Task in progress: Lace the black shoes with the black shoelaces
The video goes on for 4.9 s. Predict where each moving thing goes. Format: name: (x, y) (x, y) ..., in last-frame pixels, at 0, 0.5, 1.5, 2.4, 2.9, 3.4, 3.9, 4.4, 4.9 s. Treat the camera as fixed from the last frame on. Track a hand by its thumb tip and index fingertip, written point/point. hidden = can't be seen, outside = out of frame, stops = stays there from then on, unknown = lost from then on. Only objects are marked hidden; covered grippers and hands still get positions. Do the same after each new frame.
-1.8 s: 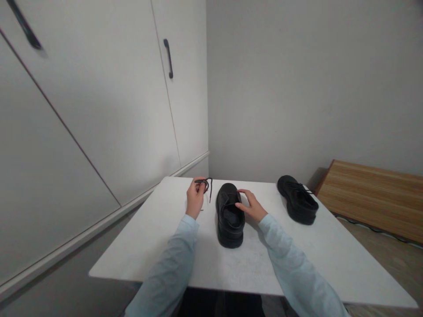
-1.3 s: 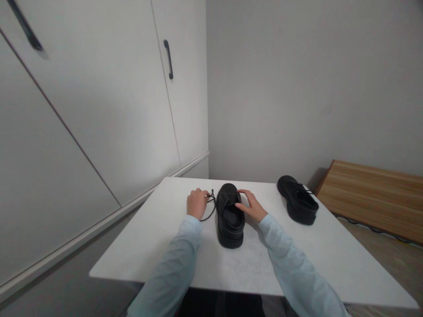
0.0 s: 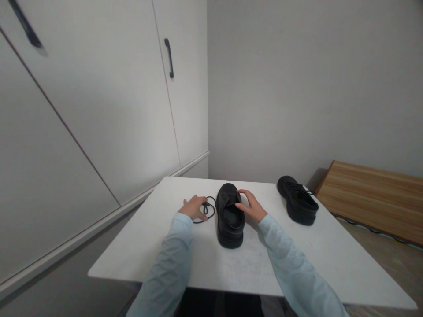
black shoelace: (208, 209) (208, 205) (191, 192) (185, 190) stops
left hand: (205, 220)/(208, 201) (205, 208)/(206, 204) (189, 191)/(190, 191) (235, 209)/(235, 209) (235, 221)/(238, 225) (237, 217)/(235, 214) (238, 216)/(236, 213) (236, 219)/(235, 220) (237, 221)/(235, 220)

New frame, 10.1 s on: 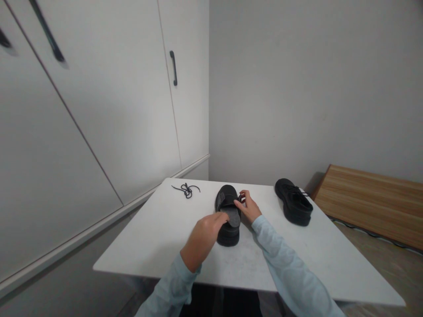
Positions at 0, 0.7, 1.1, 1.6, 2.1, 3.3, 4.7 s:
gray insole: (231, 217) (223, 209) (210, 189) (229, 192) (230, 203) (211, 191) (179, 190)
left hand: (224, 223)/(230, 222) (201, 207)/(207, 207) (186, 180)/(186, 180) (215, 207)/(222, 204) (227, 225)/(230, 221) (204, 193)/(208, 189) (183, 198)/(178, 193)
right hand: (235, 201)/(239, 194) (236, 200)/(238, 193) (237, 200)/(237, 192) (244, 193)/(238, 193) (238, 196)/(238, 195) (236, 201)/(236, 194) (236, 201)/(235, 195)

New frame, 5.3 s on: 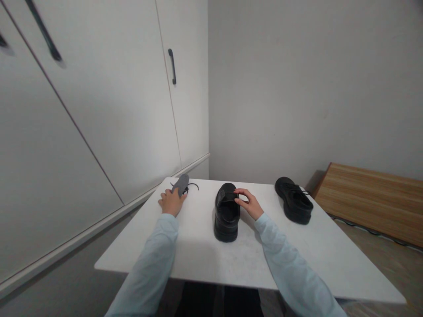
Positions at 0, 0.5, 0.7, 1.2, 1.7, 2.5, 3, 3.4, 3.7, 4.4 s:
black leather shoe: (227, 213) (228, 212) (227, 209) (228, 210) (216, 208) (178, 192) (175, 191) stops
left hand: (186, 194)/(179, 190) (231, 216)/(234, 204) (236, 240)/(238, 217) (229, 234)/(231, 226) (212, 224)/(216, 220) (173, 206)/(177, 200) (187, 202)/(185, 194) (223, 205)/(224, 197) (224, 210)/(226, 206) (218, 209)/(222, 208)
right hand: (236, 199)/(235, 194) (236, 200)/(235, 194) (236, 200)/(235, 194) (242, 200)/(238, 195) (241, 203)/(238, 198) (239, 207)/(237, 203) (239, 208)/(237, 203) (239, 209)/(237, 203) (239, 209)/(237, 202) (252, 196)/(251, 189)

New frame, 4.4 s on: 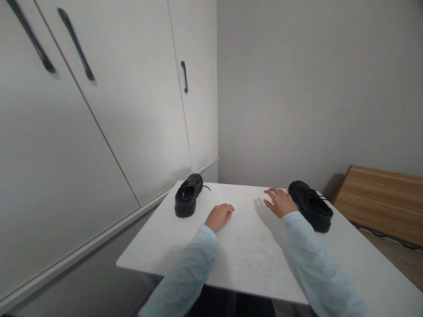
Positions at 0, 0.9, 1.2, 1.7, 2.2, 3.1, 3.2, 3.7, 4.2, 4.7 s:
black leather shoe: (311, 206) (308, 205) (308, 204) (287, 206) (251, 214) (247, 217) stops
black shoelace: (313, 195) (313, 195) (313, 195) (313, 195) (313, 195) (313, 195) (246, 202) stops
left hand: (231, 212)/(235, 212) (231, 211)/(234, 213) (231, 211)/(234, 213) (229, 210)/(233, 212) (228, 208)/(232, 209) (235, 207)/(237, 206) (235, 207)/(237, 206) (237, 208)/(240, 201) (235, 205)/(238, 203) (242, 211)/(241, 200)
right hand: (265, 199)/(264, 193) (310, 211)/(312, 211) (310, 210)/(311, 209) (290, 211)/(290, 211) (252, 226)/(252, 227) (252, 210)/(251, 210) (253, 203)/(251, 200) (249, 216)/(243, 201) (251, 212)/(242, 204) (245, 206)/(243, 206)

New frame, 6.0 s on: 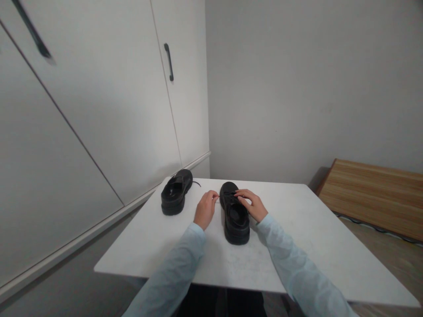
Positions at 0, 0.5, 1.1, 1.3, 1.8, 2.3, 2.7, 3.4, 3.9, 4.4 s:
black shoelace: (228, 197) (228, 198) (237, 198) stops
left hand: (217, 197)/(219, 198) (200, 189)/(199, 188) (235, 207)/(237, 199) (235, 204)/(237, 198) stops
right hand: (239, 197)/(235, 197) (241, 206)/(235, 199) (241, 205)/(236, 196) stops

